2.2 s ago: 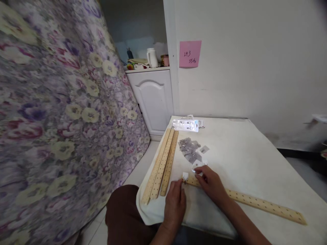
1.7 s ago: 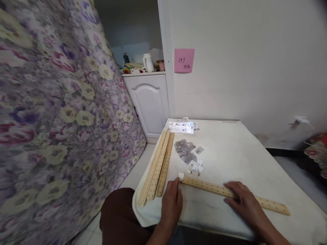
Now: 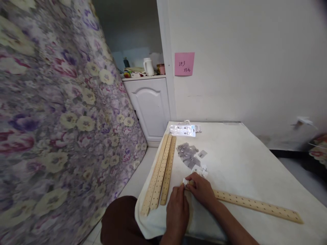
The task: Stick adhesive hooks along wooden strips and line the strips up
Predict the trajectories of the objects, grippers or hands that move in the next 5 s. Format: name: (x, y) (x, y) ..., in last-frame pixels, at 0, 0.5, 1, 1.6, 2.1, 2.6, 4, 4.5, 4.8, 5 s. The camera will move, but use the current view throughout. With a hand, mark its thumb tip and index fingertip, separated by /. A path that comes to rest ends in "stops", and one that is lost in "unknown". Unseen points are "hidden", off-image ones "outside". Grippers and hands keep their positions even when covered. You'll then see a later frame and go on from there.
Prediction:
perforated wooden strip: (239, 201) (239, 201) (236, 200) (241, 204) (230, 203) (229, 210) (216, 205) stops
white adhesive hook: (185, 182) (185, 181) (185, 181) (185, 182) (182, 173) stops
right hand: (190, 186)/(187, 180) (197, 185)/(193, 179) (244, 206)/(238, 195) (246, 210)/(241, 203) (240, 211)/(236, 205) (235, 219)/(233, 211) unknown

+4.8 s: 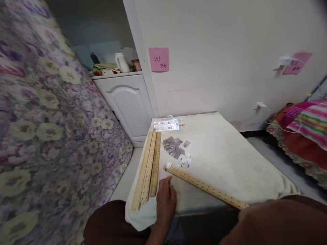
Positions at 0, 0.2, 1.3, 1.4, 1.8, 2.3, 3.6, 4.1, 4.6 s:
white adhesive hook: hidden hidden (182, 152) (179, 154) (169, 160) (169, 161) stops

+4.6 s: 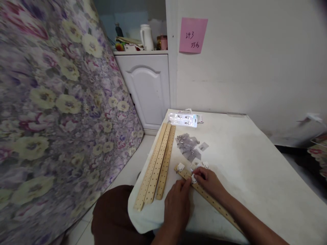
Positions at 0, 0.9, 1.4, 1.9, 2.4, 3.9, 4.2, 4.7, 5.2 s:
white adhesive hook: hidden hidden hidden hidden hidden (205, 167) (198, 164) (209, 171) (206, 188)
left hand: (184, 196)/(191, 179) (185, 193)/(192, 179) (185, 194)/(191, 179) (184, 191)/(188, 178) (182, 190)/(186, 182) (184, 191)/(187, 184) (184, 190)/(187, 184) (185, 189)/(188, 184) (194, 201)/(201, 193)
right hand: (196, 176)/(193, 176) (194, 179)/(193, 176) (194, 179)/(191, 174) (203, 182)/(199, 173) (220, 213)/(216, 199) (210, 174)/(207, 172) (202, 166)/(198, 162) (212, 174)/(210, 174) (207, 187)/(208, 187)

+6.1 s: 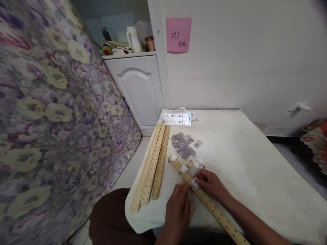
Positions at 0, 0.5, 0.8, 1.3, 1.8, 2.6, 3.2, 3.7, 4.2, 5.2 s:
perforated wooden strip: (205, 199) (205, 199) (205, 199) (205, 199) (205, 199) (205, 199) (205, 199) (205, 199) (205, 199) (216, 209)
white adhesive hook: (200, 163) (200, 163) (200, 163) (200, 163) (200, 163) (200, 163) (200, 163) (203, 165) (207, 165) (219, 202)
left hand: (187, 198)/(192, 186) (187, 198)/(193, 186) (187, 198)/(193, 186) (187, 198)/(193, 185) (186, 198)/(194, 184) (186, 197)/(194, 184) (187, 197)/(193, 184) (187, 194)/(190, 183) (186, 195)/(188, 185) (217, 220)/(222, 214)
right hand: (196, 180)/(196, 181) (196, 181)/(196, 182) (196, 182)/(196, 182) (196, 182)/(196, 182) (196, 182)/(196, 182) (196, 181)/(196, 182) (196, 181)/(196, 182) (207, 170)/(207, 167) (209, 172)/(210, 174) (218, 203)/(218, 197)

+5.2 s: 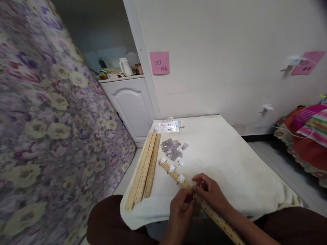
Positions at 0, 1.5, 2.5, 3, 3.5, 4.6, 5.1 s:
white adhesive hook: (182, 163) (182, 163) (182, 163) (182, 163) (182, 163) (185, 162) (207, 165)
clear adhesive hook: (178, 161) (178, 161) (178, 161) (178, 161) (178, 161) (178, 161) (198, 169)
left hand: (194, 201)/(197, 196) (187, 201)/(191, 196) (189, 202)/(194, 191) (190, 200)/(195, 192) (190, 200)/(194, 192) (186, 205)/(190, 194) (188, 202)/(191, 193)
right hand: (194, 188)/(195, 184) (196, 188)/(195, 188) (196, 188)/(195, 189) (196, 189)/(195, 189) (196, 189)/(195, 188) (188, 166)/(187, 162) (211, 169)/(208, 164)

